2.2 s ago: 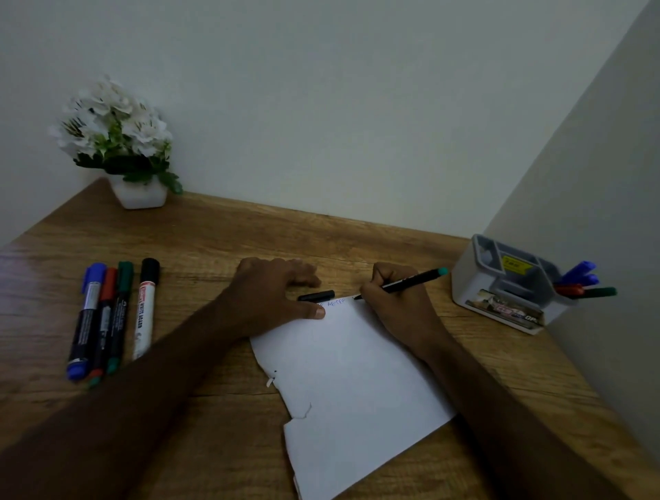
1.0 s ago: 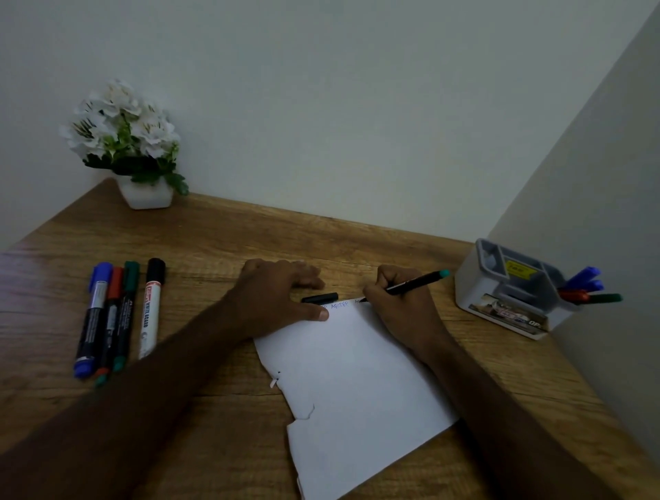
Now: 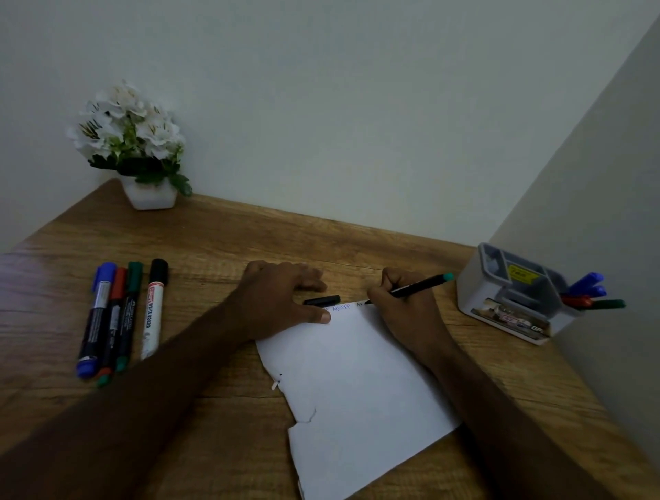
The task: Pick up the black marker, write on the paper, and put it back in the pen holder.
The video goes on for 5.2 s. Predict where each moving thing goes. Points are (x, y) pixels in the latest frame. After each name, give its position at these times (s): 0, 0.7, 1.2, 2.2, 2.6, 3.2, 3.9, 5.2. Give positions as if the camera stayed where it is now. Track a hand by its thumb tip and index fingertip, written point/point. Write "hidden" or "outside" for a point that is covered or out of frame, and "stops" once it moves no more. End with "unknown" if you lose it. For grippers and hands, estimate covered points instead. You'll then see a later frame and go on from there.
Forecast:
left hand: (330, 314)/(329, 282) (330, 314)/(330, 282) (331, 318)/(331, 283) (330, 315)/(331, 282) (330, 314)/(331, 282) (329, 314)/(331, 282) (330, 314)/(331, 282) (323, 298)/(325, 286)

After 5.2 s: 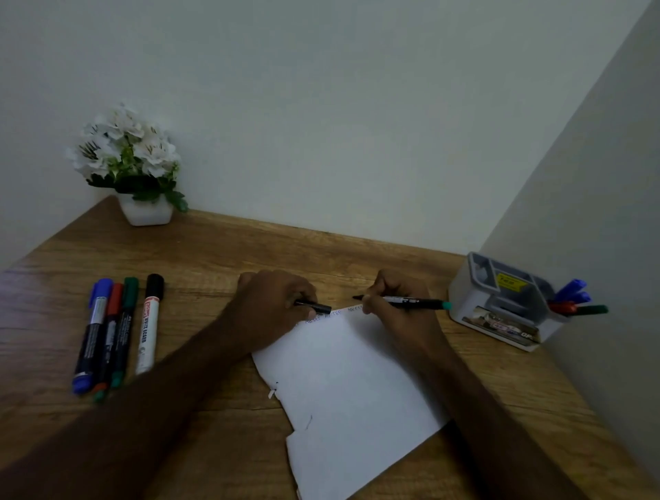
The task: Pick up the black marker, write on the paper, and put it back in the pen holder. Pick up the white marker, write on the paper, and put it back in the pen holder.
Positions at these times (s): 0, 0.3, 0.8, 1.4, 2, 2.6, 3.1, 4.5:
thin black marker with teal end: (404, 302) (407, 298) (390, 299) (382, 296) (431, 249) (603, 257) (568, 271) (549, 291)
slim black marker cap: (315, 306) (323, 290) (335, 304) (332, 298) (461, 281) (642, 242) (573, 252) (557, 285)
white marker: (148, 328) (148, 328) (148, 328) (148, 328) (148, 328) hidden hidden (168, 316)
left hand: (316, 309)/(318, 298) (327, 291)/(328, 283) (339, 311)/(341, 299) (350, 309)/(346, 296) (415, 294)/(404, 272) (503, 301)/(487, 287) (499, 299)/(483, 284) (124, 302)/(117, 288)
right hand: (369, 299)/(374, 309) (374, 294)/(375, 300) (351, 295)/(368, 310) (340, 303)/(355, 305) (448, 273)/(443, 258) (624, 249)/(625, 243) (552, 262)/(570, 253) (156, 307)/(169, 289)

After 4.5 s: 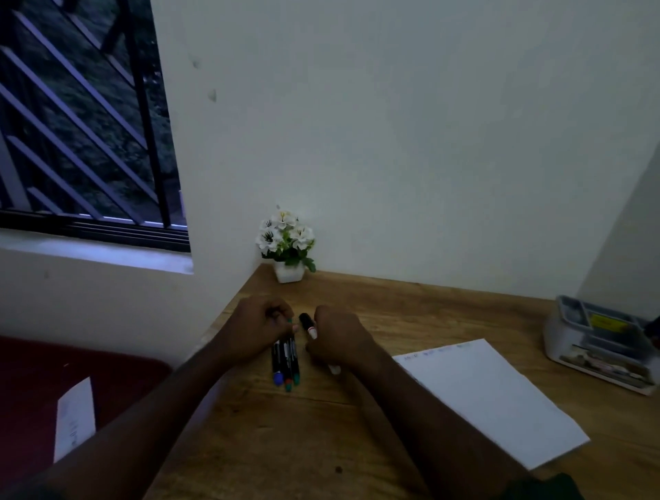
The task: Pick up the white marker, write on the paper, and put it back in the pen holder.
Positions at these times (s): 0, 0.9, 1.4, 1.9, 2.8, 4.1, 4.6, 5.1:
white marker: (318, 341) (411, 323) (409, 330) (448, 321) (424, 350) stops
wide black marker cap: (305, 321) (399, 327) (394, 334) (388, 342) (383, 342) stops
left hand: (297, 329)/(293, 320) (401, 314)/(392, 335) (402, 321)/(406, 330) (392, 341)/(386, 336) (387, 360)/(385, 324) stops
right hand: (310, 335)/(316, 323) (404, 329)/(409, 332) (403, 334)/(404, 332) (441, 321)/(436, 313) (390, 358)/(401, 368) (389, 356)/(401, 370) (391, 355)/(405, 367) (394, 354)/(407, 365)

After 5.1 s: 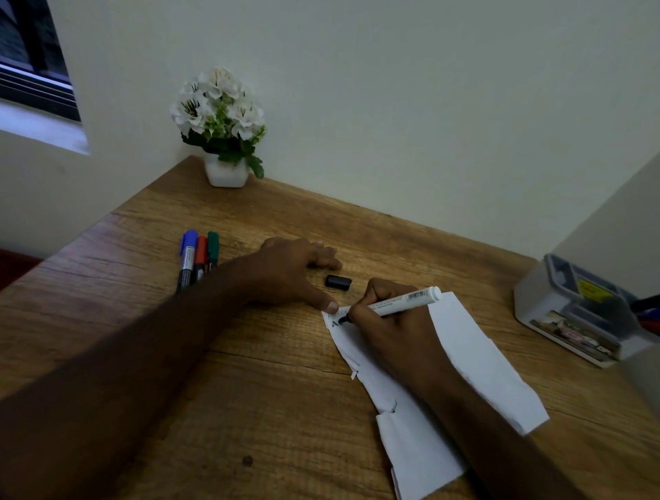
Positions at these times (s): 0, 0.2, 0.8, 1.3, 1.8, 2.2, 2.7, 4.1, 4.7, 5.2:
white marker: (393, 305) (395, 306) (414, 299) (401, 305) (403, 306) (405, 305) (405, 306) (429, 297) (415, 303) (413, 303)
right hand: (351, 303)/(366, 318) (352, 302)/(370, 320) (367, 296)/(378, 313) (359, 305)/(371, 319) (362, 303)/(372, 319) (363, 301)/(375, 318) (362, 303)/(377, 323) (382, 294)/(392, 312) (370, 301)/(382, 318) (376, 300)/(384, 316)

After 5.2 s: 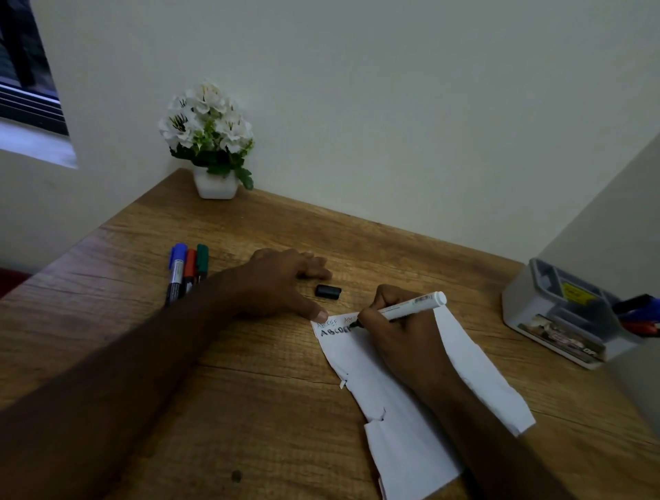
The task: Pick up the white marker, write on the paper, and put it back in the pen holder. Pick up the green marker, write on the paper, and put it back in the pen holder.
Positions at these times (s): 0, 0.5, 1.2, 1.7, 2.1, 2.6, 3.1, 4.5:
white marker: (401, 310) (416, 297) (418, 293) (418, 287) (433, 261) (494, 230) (605, 283) (563, 291)
wide black marker cap: (328, 292) (333, 284) (365, 282) (371, 282) (389, 272) (531, 262) outside (579, 286)
left hand: (328, 315)/(336, 268) (338, 286)/(346, 282) (354, 283)/(367, 273) (362, 277)/(366, 286) (382, 284)/(391, 279) (453, 273)/(432, 280) (516, 278)/(514, 279) (182, 253)/(192, 257)
right hand: (364, 309)/(373, 324) (392, 283)/(390, 301) (403, 285)/(397, 296) (405, 274)/(410, 298) (382, 282)/(380, 275) (525, 266)/(533, 247) (641, 277)/(645, 267) (209, 277)/(213, 278)

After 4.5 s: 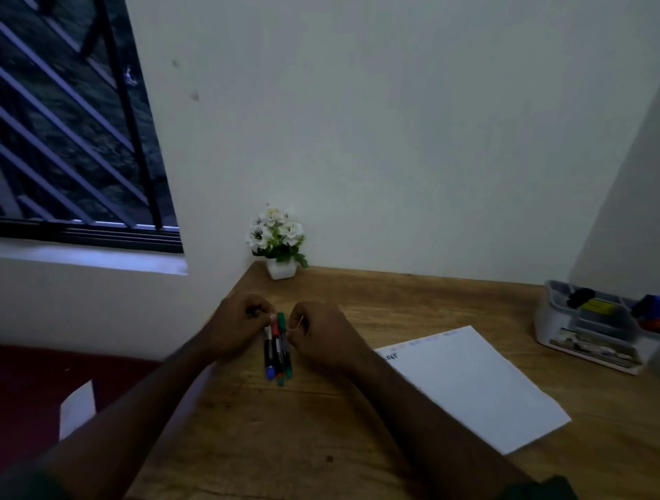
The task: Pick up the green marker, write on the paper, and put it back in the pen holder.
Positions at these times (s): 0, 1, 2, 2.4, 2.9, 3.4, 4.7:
green marker: (285, 346) (391, 326) (449, 325) (446, 345) stops
green marker cap: (282, 322) (375, 322) (385, 336) (383, 340) stops
left hand: (270, 318)/(277, 320) (381, 323)/(385, 320) (390, 337)/(385, 333) (391, 351)/(389, 324) stops
right hand: (290, 331)/(293, 331) (384, 326)/(387, 324) (436, 298)/(415, 320) (408, 346)/(413, 350) (412, 347)/(420, 355) (411, 345)/(424, 353) (411, 343)/(424, 351)

